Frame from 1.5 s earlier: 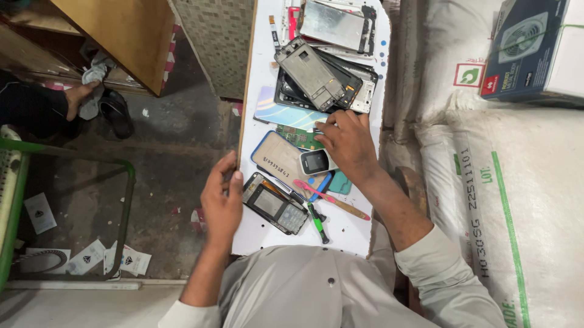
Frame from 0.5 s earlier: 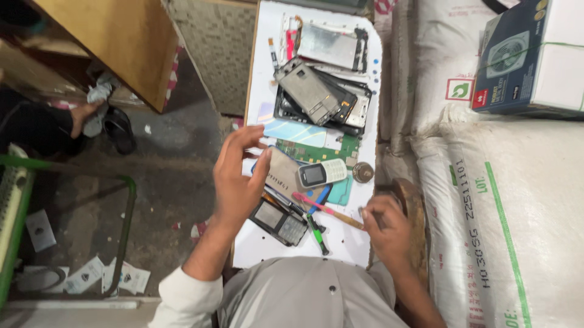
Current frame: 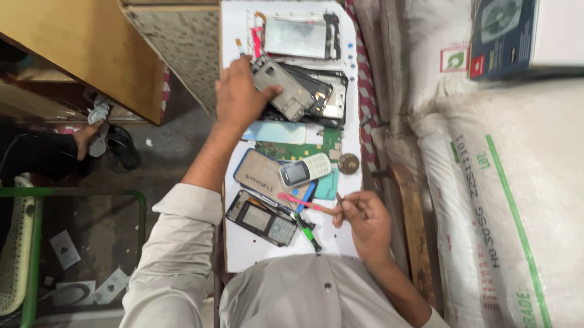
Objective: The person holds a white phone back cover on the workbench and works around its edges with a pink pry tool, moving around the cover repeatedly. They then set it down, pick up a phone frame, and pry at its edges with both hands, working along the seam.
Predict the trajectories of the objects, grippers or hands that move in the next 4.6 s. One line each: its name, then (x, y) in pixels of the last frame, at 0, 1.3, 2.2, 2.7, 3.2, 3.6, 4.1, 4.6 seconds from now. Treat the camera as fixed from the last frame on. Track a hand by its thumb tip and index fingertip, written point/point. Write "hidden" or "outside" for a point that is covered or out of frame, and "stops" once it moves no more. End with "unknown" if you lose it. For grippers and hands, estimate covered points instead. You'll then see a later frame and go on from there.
grey metal phone frame: (281, 88) (318, 185) (318, 191) stops
left hand: (279, 90)/(250, 56) (304, 196)/(305, 175) (305, 194)/(306, 182) stops
right hand: (346, 205)/(345, 199) (331, 185)/(334, 178) (325, 188)/(324, 180) (335, 185)/(329, 179) (335, 189)/(325, 183) (343, 189)/(332, 180) (338, 190)/(325, 185) (340, 191)/(327, 180)

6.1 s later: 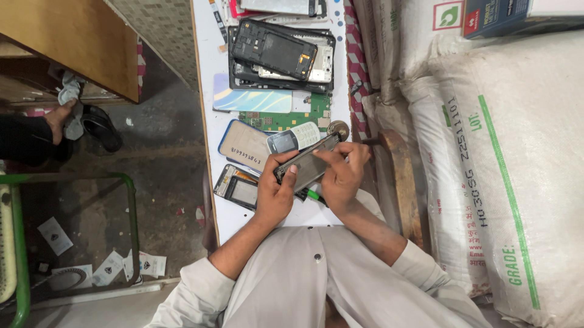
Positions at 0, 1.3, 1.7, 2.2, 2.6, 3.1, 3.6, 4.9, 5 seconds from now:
grey metal phone frame: (308, 163) (309, 161) (308, 158) (308, 157) (304, 157) (307, 156) (309, 158) (290, 158) (291, 157)
left hand: (294, 168)/(295, 156) (293, 167)/(295, 153) (292, 164)/(295, 151) (261, 158)/(287, 143) (251, 157)/(285, 139) (256, 157)/(286, 141) (259, 159)/(289, 147) (273, 162)/(273, 149) (274, 163)/(274, 152)
right hand: (333, 161)/(318, 151) (328, 165)/(311, 155) (328, 157)/(318, 149) (336, 149)/(337, 143) (338, 147)/(338, 141) (346, 145)/(346, 138) (350, 145)/(350, 139) (326, 149)/(330, 145) (326, 148)/(330, 144)

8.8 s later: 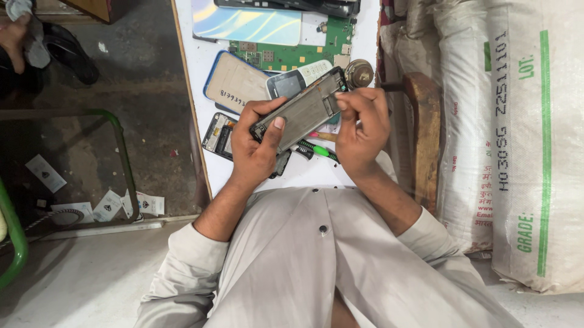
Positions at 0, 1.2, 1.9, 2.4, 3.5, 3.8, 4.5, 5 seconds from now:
grey metal phone frame: (299, 111) (299, 109) (299, 103) (303, 97) (298, 88) (300, 89) (298, 96) (297, 100)
left hand: (280, 120)/(281, 104) (280, 114)/(282, 99) (282, 104)/(286, 89) (284, 101)/(285, 86) (278, 88)/(268, 66) (279, 89)/(275, 76) (277, 99)/(275, 83) (277, 106)/(275, 88)
right hand: (342, 98)/(343, 95) (340, 93)/(342, 88) (337, 89)/(339, 83) (341, 86)/(341, 82) (347, 73)/(345, 66) (347, 76)/(345, 68) (343, 81)/(342, 73) (340, 82)/(340, 76)

